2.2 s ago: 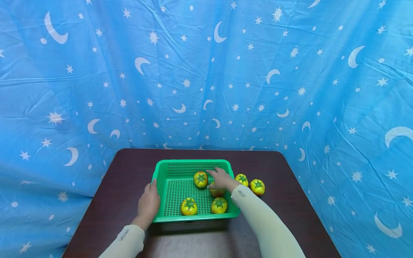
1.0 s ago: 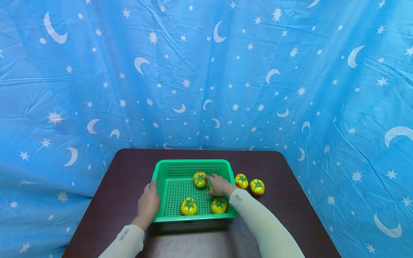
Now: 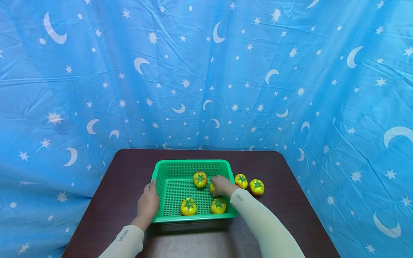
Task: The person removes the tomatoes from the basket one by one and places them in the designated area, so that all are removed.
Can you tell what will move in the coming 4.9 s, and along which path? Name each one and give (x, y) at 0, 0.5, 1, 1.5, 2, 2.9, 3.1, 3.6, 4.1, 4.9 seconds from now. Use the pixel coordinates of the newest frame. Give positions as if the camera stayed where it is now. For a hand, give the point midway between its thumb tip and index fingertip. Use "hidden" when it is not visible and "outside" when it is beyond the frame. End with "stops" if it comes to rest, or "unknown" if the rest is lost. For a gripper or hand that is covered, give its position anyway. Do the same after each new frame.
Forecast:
yellow-red tomato with green stem: (215, 187) (214, 183) (215, 176) (221, 171) (227, 171) (237, 172) (239, 173) (243, 177) (245, 181) (246, 186)
right hand: (206, 188) (205, 184) (206, 177) (213, 172) (219, 172) (229, 171) (232, 172) (236, 177) (237, 181) (238, 188)

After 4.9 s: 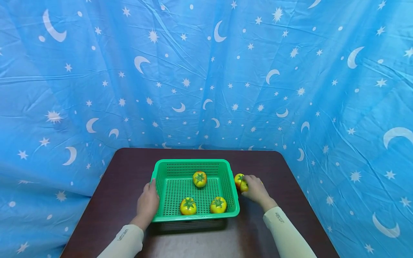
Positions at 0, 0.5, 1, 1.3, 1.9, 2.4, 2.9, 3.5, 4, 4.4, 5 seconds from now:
yellow-red tomato with green stem: (246, 186) (245, 189) (245, 192) (244, 195) (243, 197) (244, 197) (244, 197) stops
right hand: (238, 187) (237, 189) (237, 192) (236, 195) (236, 198) (235, 198) (235, 197) (238, 189) (236, 171) (225, 167) (203, 167)

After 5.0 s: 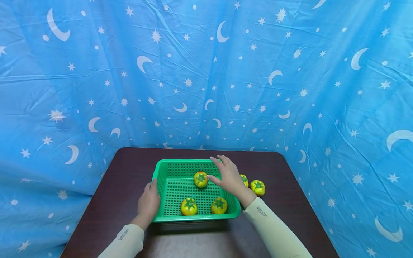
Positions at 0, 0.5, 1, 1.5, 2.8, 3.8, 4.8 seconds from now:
yellow-red tomato with green stem: (201, 180) (201, 180) (201, 180) (201, 180) (199, 180) (202, 175) (208, 173)
right hand: (204, 167) (193, 172) (187, 172) (190, 170) (190, 182) (193, 176) (200, 175)

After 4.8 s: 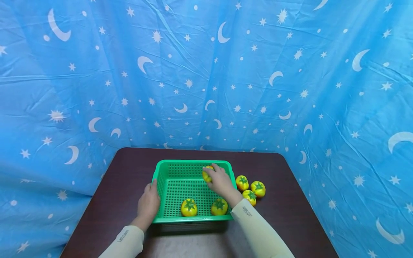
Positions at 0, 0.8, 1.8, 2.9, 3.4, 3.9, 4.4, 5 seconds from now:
yellow-red tomato with green stem: (208, 174) (217, 174) (236, 179) (257, 192) (259, 197) (258, 202) (257, 205) (255, 213)
right hand: (201, 176) (208, 176) (229, 181) (251, 193) (252, 197) (251, 202) (250, 205) (248, 214)

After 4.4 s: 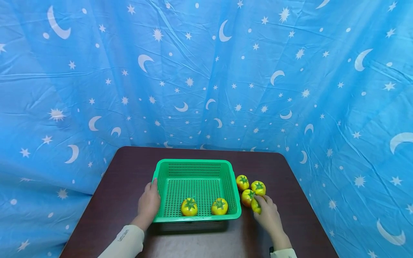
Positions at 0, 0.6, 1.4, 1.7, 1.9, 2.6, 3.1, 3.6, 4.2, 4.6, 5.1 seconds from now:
yellow-red tomato with green stem: (257, 205) (255, 212) stops
right hand: (250, 205) (248, 214) (246, 217) (246, 216) (247, 215) (248, 206) (244, 196) (237, 187) (220, 179) (204, 182) (191, 183)

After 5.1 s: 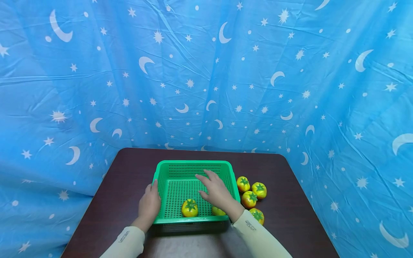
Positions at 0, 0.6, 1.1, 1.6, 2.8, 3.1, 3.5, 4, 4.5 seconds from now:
yellow-red tomato with green stem: (190, 209) (190, 209) (190, 209) (189, 209) (192, 201) (194, 197) (196, 193) (204, 184) (219, 180)
right hand: (192, 184) (183, 183) (176, 198) (176, 209) (182, 203) (184, 198) (185, 194) (194, 184) (209, 180)

